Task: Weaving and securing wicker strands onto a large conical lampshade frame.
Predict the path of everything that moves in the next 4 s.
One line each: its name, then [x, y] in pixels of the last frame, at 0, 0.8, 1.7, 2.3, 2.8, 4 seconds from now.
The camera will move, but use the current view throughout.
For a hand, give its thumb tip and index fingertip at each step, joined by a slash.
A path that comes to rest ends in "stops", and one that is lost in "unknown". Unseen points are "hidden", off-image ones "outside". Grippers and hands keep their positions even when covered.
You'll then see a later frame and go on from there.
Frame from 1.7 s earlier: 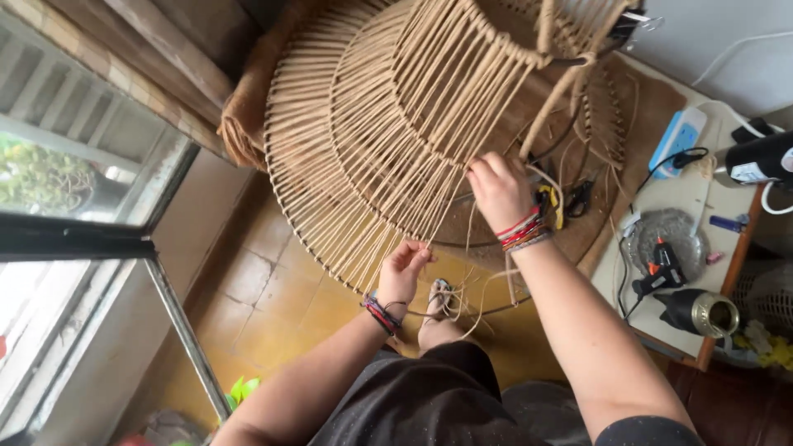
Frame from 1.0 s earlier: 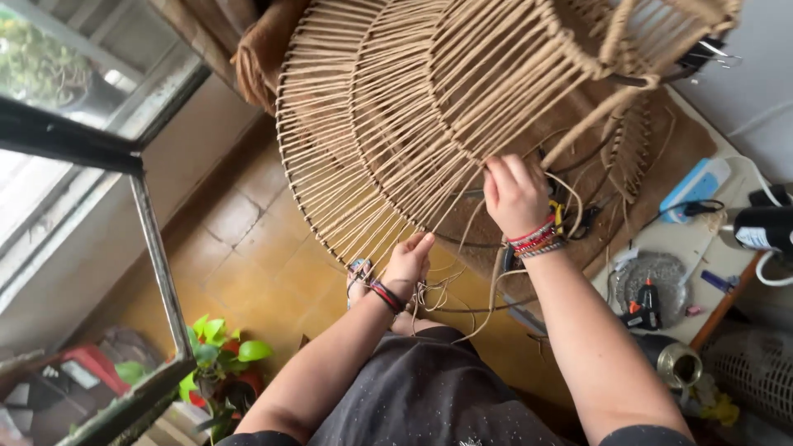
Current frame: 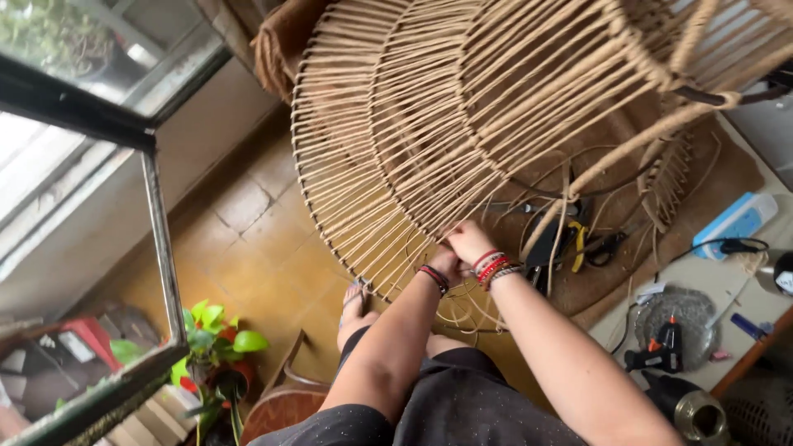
long tan wicker strand: [461, 304] [434, 315] [453, 312] [456, 308] [455, 313] [426, 332]
left hand: [474, 244]/[477, 250] [447, 300]/[442, 296] [440, 250]/[451, 265] [444, 262]/[445, 271] [437, 263]/[438, 270] [434, 311]/[429, 338]
right hand: [440, 237]/[438, 241] [447, 236]/[451, 238] [471, 243]/[463, 239] [445, 248]/[449, 246] [446, 254]/[452, 251] [392, 353]/[396, 375]

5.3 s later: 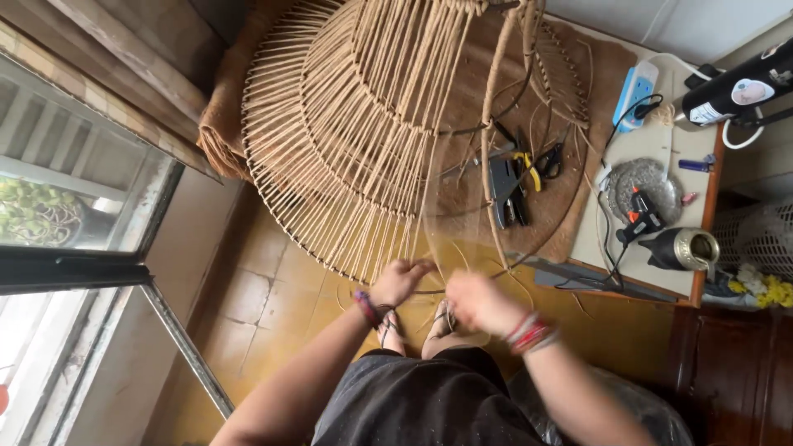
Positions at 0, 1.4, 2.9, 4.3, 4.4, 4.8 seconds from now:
long tan wicker strand: [439, 270] [459, 237] [430, 243] [442, 233] [441, 234] [439, 260]
left hand: [442, 265]/[431, 283] [427, 268]/[417, 277] [420, 254]/[420, 280] [429, 269]/[424, 284] [428, 270]/[423, 285] [431, 261]/[423, 293]
right hand: [449, 288]/[452, 295] [532, 154]/[518, 150] [485, 149]/[513, 111] [434, 164]/[448, 167] [437, 169]/[439, 178] [449, 320]/[459, 322]

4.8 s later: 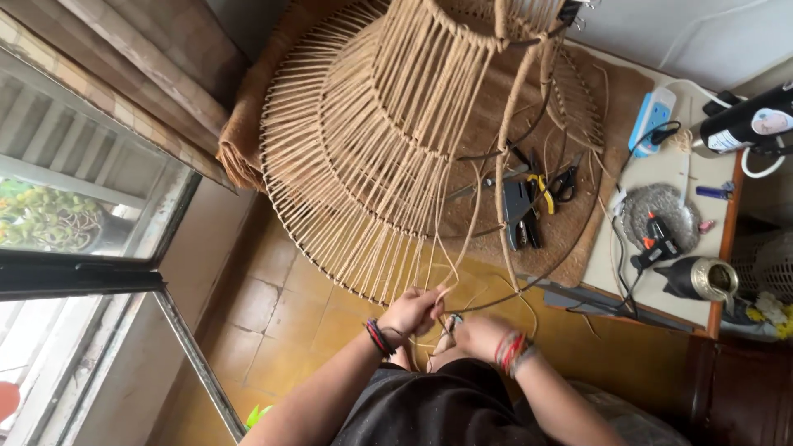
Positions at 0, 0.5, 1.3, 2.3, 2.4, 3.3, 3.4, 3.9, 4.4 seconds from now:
long tan wicker strand: [451, 282] [448, 318] [442, 297] [447, 324] [448, 324] [460, 319] [456, 326] [447, 313] [439, 276]
left hand: [444, 285]/[435, 317] [440, 293]/[441, 318] [420, 277]/[436, 282] [431, 291]/[456, 301] [427, 288]/[450, 304] [438, 304]/[423, 305] [443, 299]/[458, 305] [437, 295]/[449, 308] [423, 286]/[426, 281]
right hand: [460, 344]/[469, 346] [458, 350]/[467, 363] [437, 332]/[445, 343] [448, 347]/[457, 354] [454, 345]/[456, 346] [526, 284]/[524, 286] [466, 353]/[456, 365] [462, 332]/[452, 334] [469, 174]/[466, 154]

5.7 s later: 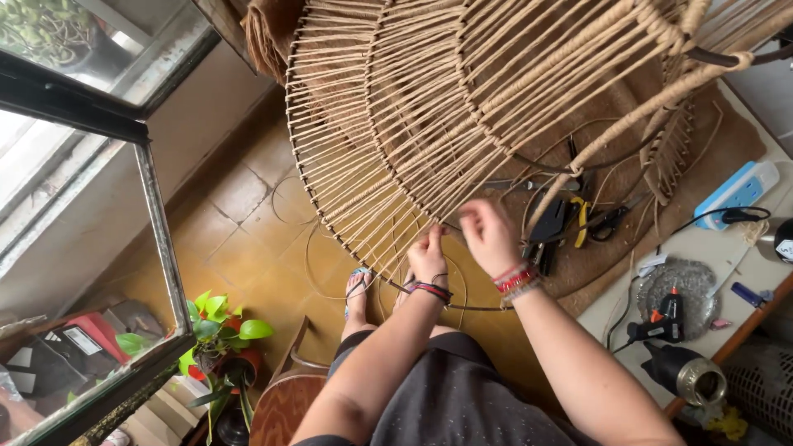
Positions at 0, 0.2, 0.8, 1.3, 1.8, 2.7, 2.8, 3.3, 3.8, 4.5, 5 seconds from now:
long tan wicker strand: [428, 254] [423, 241] [452, 285] [427, 328] [432, 367] [434, 335] [431, 335] [437, 350] [431, 359] [409, 350] [411, 342]
left hand: [437, 224]/[446, 227] [449, 222]/[456, 225] [424, 267]/[439, 272] [419, 302]/[427, 318] [406, 332]/[396, 323] [416, 346]/[396, 331] [407, 337]/[397, 322] [409, 320]/[395, 316] [404, 324]/[391, 315] [421, 314]/[408, 336] [425, 322]/[402, 341]
right hand: [463, 215]/[462, 207] [446, 220]/[441, 226] [452, 343]/[439, 349] [410, 371]/[404, 371] [487, 357]/[482, 345] [481, 321]/[456, 305] [478, 356]/[449, 346] [504, 358]/[491, 344] [480, 357]/[466, 342] [416, 363]/[412, 367] [426, 360]/[415, 355]

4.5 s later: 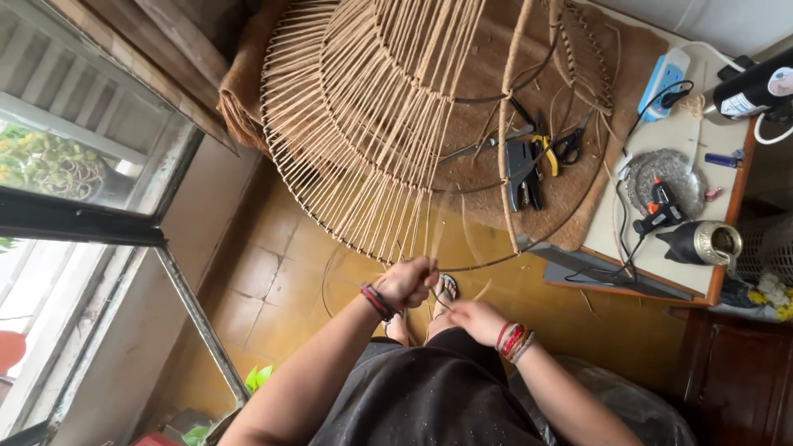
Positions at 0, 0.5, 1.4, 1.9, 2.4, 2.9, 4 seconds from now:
long tan wicker strand: [440, 297] [438, 287] [438, 301] [435, 290] [433, 295] [441, 288] [423, 267]
left hand: [437, 262]/[434, 286] [442, 264]/[430, 289] [437, 268]/[434, 287] [443, 267]/[436, 285] [436, 264]/[434, 283] [420, 271]/[416, 279] [420, 274]/[421, 279]
right hand: [450, 306]/[449, 312] [456, 297]/[446, 297] [444, 315]/[445, 324] [442, 301]/[441, 303] [450, 302]/[450, 306] [478, 320]/[460, 300] [426, 256]/[422, 250]

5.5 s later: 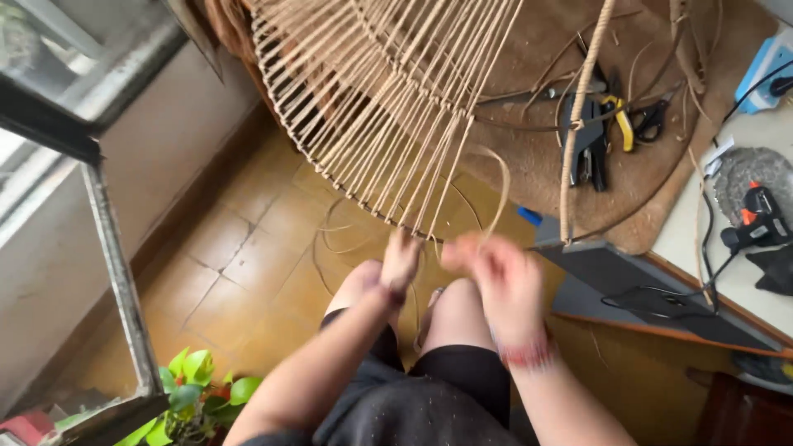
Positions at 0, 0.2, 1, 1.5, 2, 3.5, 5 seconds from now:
long tan wicker strand: [439, 254] [427, 294] [425, 309] [439, 293] [439, 299] [440, 307] [424, 289]
left hand: [417, 227]/[424, 223] [412, 266]/[436, 268] [425, 300]/[413, 325] [430, 304]/[408, 326] [428, 306]/[401, 321] [431, 294]/[427, 306] [426, 298]/[407, 331]
right hand: [466, 247]/[455, 251] [435, 379]/[425, 392] [425, 354]/[419, 360] [435, 343]/[433, 341] [445, 335]/[436, 304] [426, 341]/[430, 350] [434, 345]/[429, 335]

